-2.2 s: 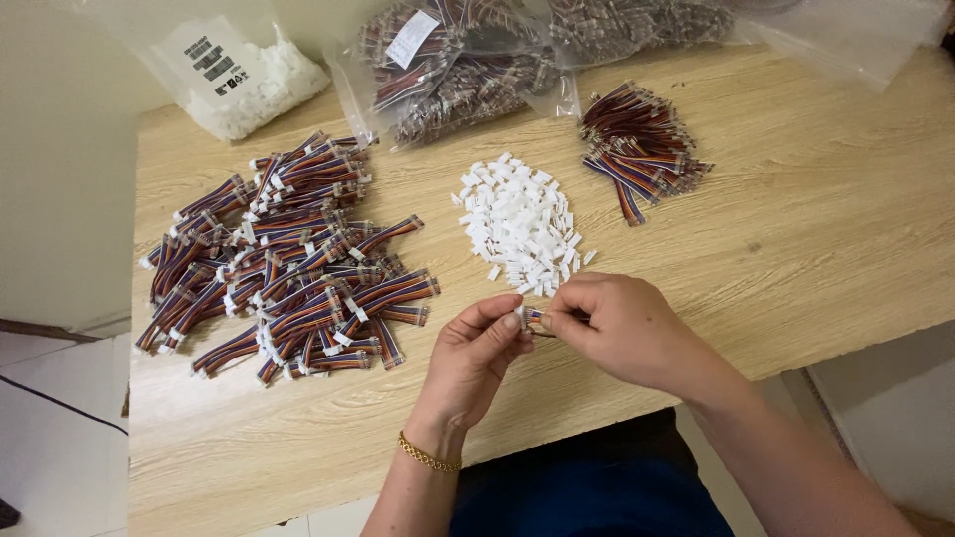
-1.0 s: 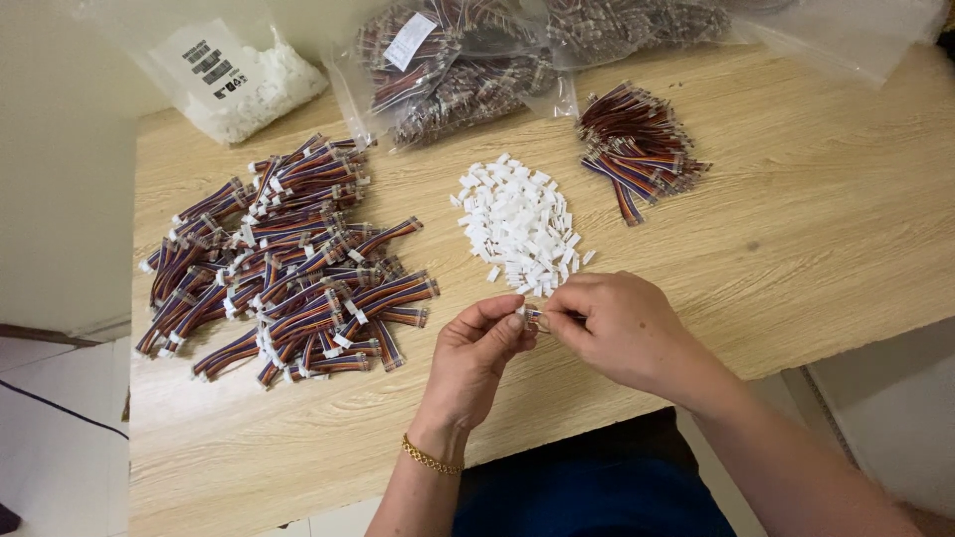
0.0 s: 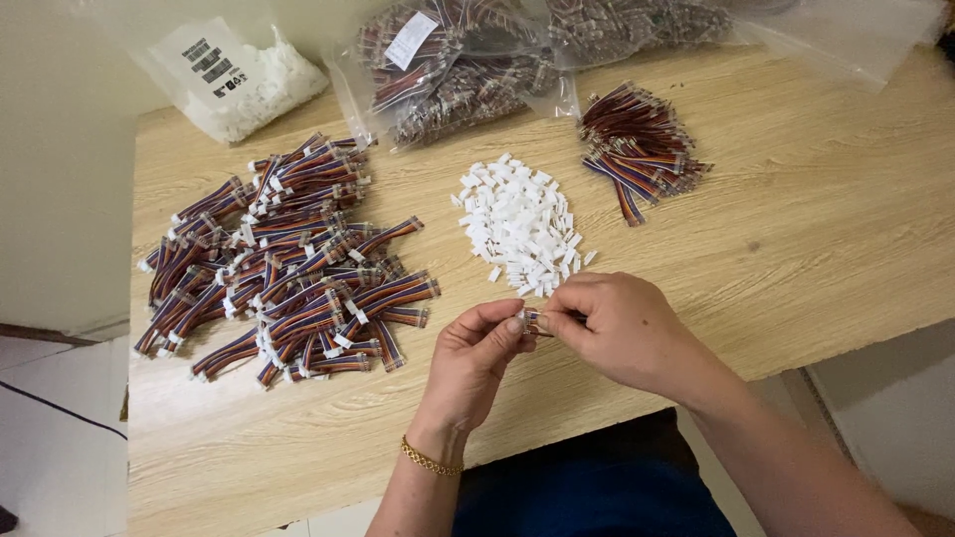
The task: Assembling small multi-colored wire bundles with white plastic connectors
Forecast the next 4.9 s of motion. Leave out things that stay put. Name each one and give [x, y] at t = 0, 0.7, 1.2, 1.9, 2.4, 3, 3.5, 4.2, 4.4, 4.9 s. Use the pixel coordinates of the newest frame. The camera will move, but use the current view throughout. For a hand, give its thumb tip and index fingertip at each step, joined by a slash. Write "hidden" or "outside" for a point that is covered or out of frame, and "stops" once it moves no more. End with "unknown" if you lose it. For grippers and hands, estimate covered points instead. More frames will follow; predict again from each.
white plastic connector: [522, 318] [525, 318] [521, 318] [523, 316] [523, 315] [522, 316] [523, 319] [521, 314] [525, 314] [535, 299]
left hand: [516, 325]/[519, 306] [524, 324]/[524, 307] [517, 318]/[519, 299] [523, 319]/[527, 309] [523, 318]/[525, 306] [525, 322]/[524, 306] [528, 322]/[528, 305] [520, 317]/[524, 305] [519, 313]/[526, 303] [534, 304]/[537, 296]
right hand: [549, 314]/[563, 331] [551, 314]/[562, 331] [548, 315]/[555, 325] [549, 315]/[561, 332] [542, 314]/[553, 329] [544, 306]/[546, 320] [543, 312]/[546, 324] [547, 326]/[549, 333] [547, 328]/[547, 338] [559, 308]/[567, 324]

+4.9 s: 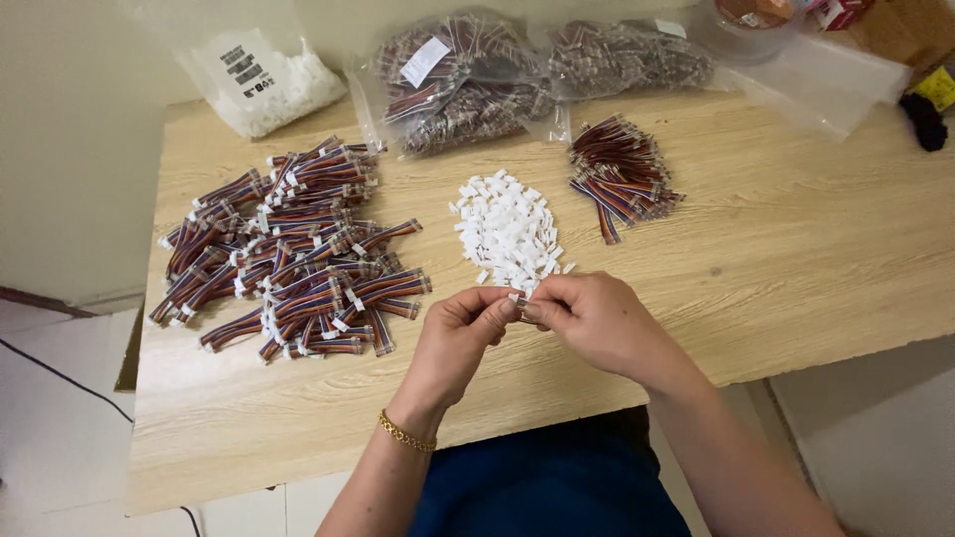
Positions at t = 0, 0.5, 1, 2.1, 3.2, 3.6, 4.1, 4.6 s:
multi-colored wire bundle: [524, 306] [503, 290] [507, 284] [498, 285] [511, 285] [507, 282] [501, 287] [497, 290]
white plastic connector: [513, 300] [494, 286] [495, 283] [487, 285] [488, 286] [490, 284] [491, 285] [487, 291]
left hand: [512, 304]/[515, 297] [492, 290]/[496, 285] [496, 286]/[501, 282] [484, 282]/[493, 283] [485, 281]/[493, 285] [488, 282]/[494, 281] [491, 288]/[494, 284] [484, 289]/[492, 283]
right hand: [531, 307]/[537, 321] [511, 288]/[519, 300] [514, 282]/[517, 289] [502, 282]/[511, 290] [505, 288]/[509, 293] stops

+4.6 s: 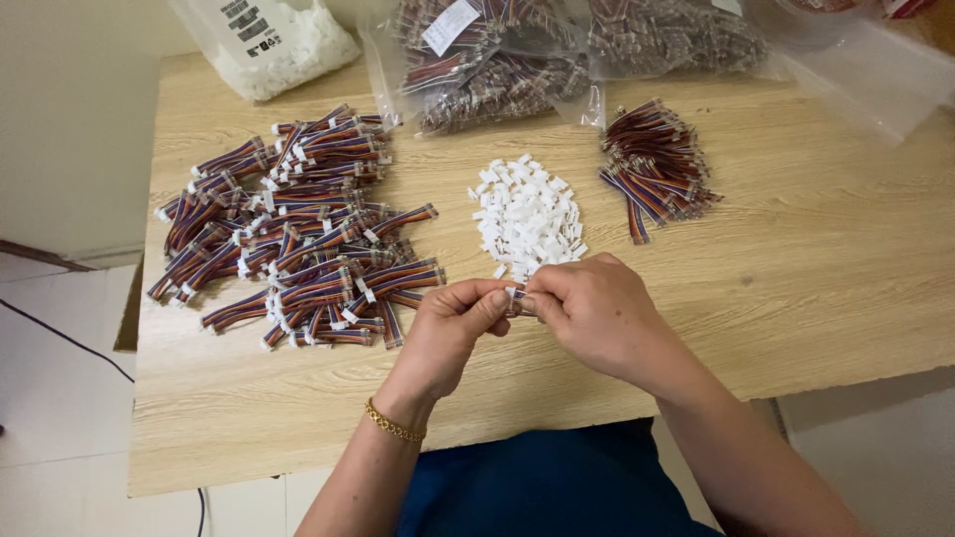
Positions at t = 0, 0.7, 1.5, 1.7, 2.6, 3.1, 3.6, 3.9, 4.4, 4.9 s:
white plastic connector: [510, 295] [511, 308] [499, 293] [493, 285] stops
left hand: [507, 294]/[516, 286] [513, 309]/[516, 304] [496, 288]/[506, 280] [488, 284]/[498, 278] [483, 285]/[493, 275] [479, 285]/[490, 274] [489, 287]/[495, 273] [487, 290]/[490, 274] stops
right hand: [535, 296]/[542, 311] [527, 304]/[537, 323] [529, 304]/[539, 306] [529, 295]/[521, 285] [518, 304]/[511, 297] [510, 307]/[512, 301] [509, 298]/[520, 297] [508, 296]/[521, 297] [505, 295]/[518, 300] [505, 302]/[512, 296]

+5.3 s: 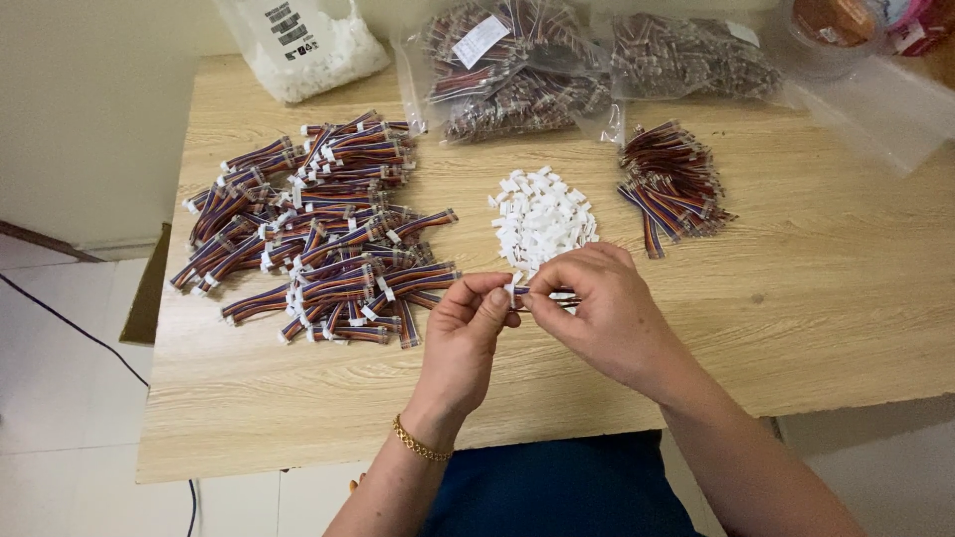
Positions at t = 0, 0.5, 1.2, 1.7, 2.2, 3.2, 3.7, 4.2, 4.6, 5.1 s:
multi-colored wire bundle: [552, 298] [551, 300] [551, 301] [539, 286] [539, 291] [541, 294] [544, 293] [543, 296] [540, 295] [533, 269]
white plastic connector: [510, 292] [511, 295] [515, 296] [505, 282] [503, 285] [502, 289] [505, 287] [507, 290] [509, 288] [480, 269]
left hand: [502, 292]/[507, 280] [507, 294]/[510, 281] [511, 293]/[513, 280] [500, 281]/[504, 267] [499, 283]/[502, 266] [494, 285]/[501, 273] [497, 284]/[502, 272] [501, 290]/[505, 276] [504, 288]/[509, 276] [474, 268]/[480, 257]
right hand: [526, 299]/[536, 303] [527, 299]/[537, 303] [530, 300]/[538, 303] [534, 295]/[544, 288] [528, 289]/[531, 292] [527, 291]/[530, 297] [528, 289]/[535, 296] [530, 287]/[534, 298] [527, 287]/[530, 296] [556, 274]/[549, 254]

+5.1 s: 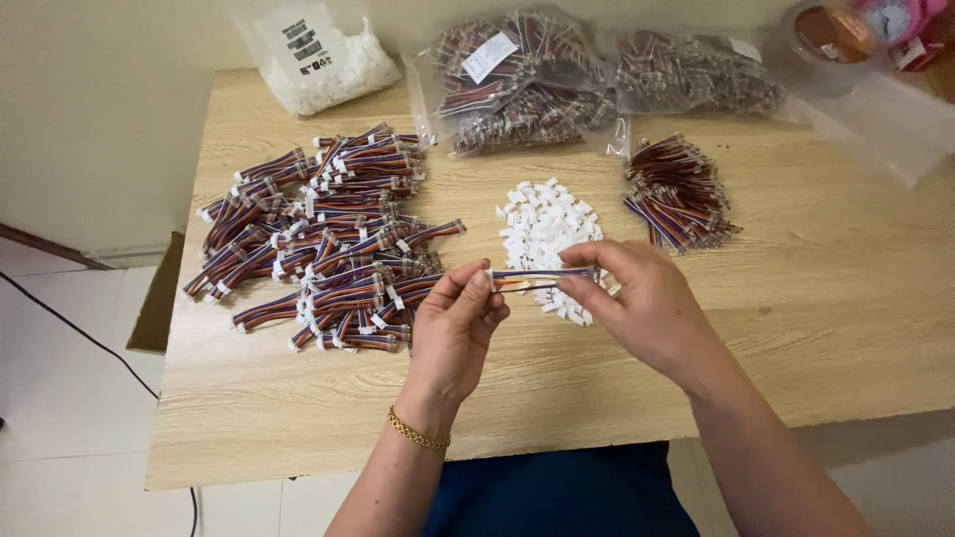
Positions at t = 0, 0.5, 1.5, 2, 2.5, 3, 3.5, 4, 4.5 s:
multi-colored wire bundle: [542, 277] [546, 278] [548, 300] [545, 320] [543, 324] [538, 319] [536, 315] [552, 287] [547, 289]
white plastic connector: [489, 277] [499, 274] [516, 294] [521, 312] [515, 314] [515, 311] [517, 306] [502, 277] [499, 280]
left hand: [484, 277]/[489, 266] [494, 287]/[505, 277] [512, 303]/[525, 302] [517, 320]/[528, 319] [510, 319]/[519, 318] [511, 318]/[515, 315] [514, 310]/[519, 309] [491, 283]/[506, 283] [493, 294]/[501, 296]
right hand: [565, 283]/[558, 263] [581, 279]/[579, 260] [550, 307]/[557, 306] [549, 326]/[554, 329] [539, 328]/[539, 331] [535, 319]/[534, 326] [537, 315]/[540, 320] [573, 301]/[574, 273] [569, 299]/[572, 273]

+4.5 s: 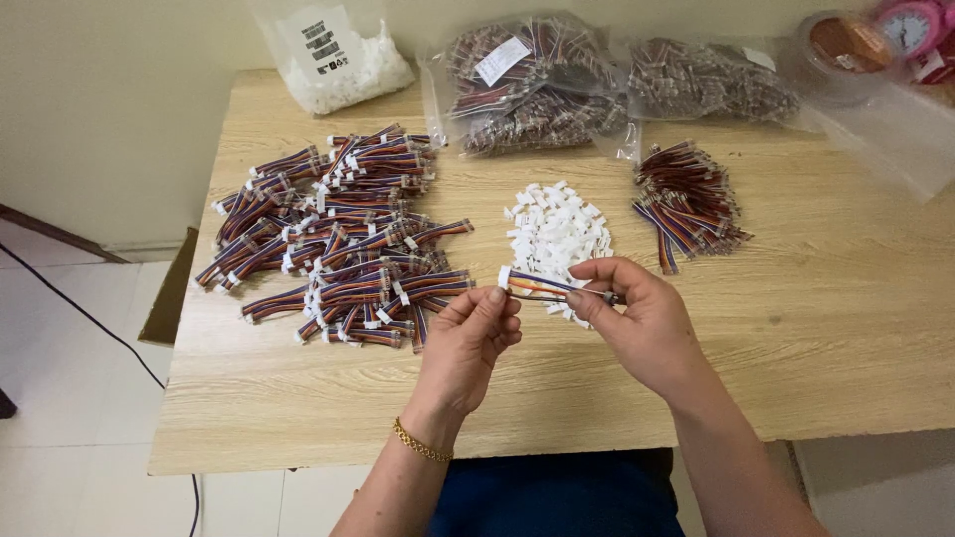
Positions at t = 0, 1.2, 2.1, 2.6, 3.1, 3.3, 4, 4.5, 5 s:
multi-colored wire bundle: [552, 288] [554, 311] [545, 306] [544, 308] [544, 309] [543, 308] [542, 305] [537, 304] [531, 307]
white plastic connector: [504, 277] [519, 303] [522, 305] [522, 307] [521, 307] [520, 306] stops
left hand: [498, 292]/[506, 294] [512, 303]/[519, 290] [514, 304]/[525, 289] [515, 306]/[524, 291] [516, 307]/[526, 292] [514, 309]/[524, 293] [516, 309]/[520, 289] [516, 308]/[519, 290] [511, 310]/[510, 292]
right hand: [574, 298]/[577, 273] [545, 318]/[542, 321] [549, 319]/[557, 330] [549, 320]/[557, 331] [545, 323]/[556, 332] [547, 320]/[559, 329] [545, 315]/[549, 326] [542, 315]/[542, 323] [533, 320]/[533, 322]

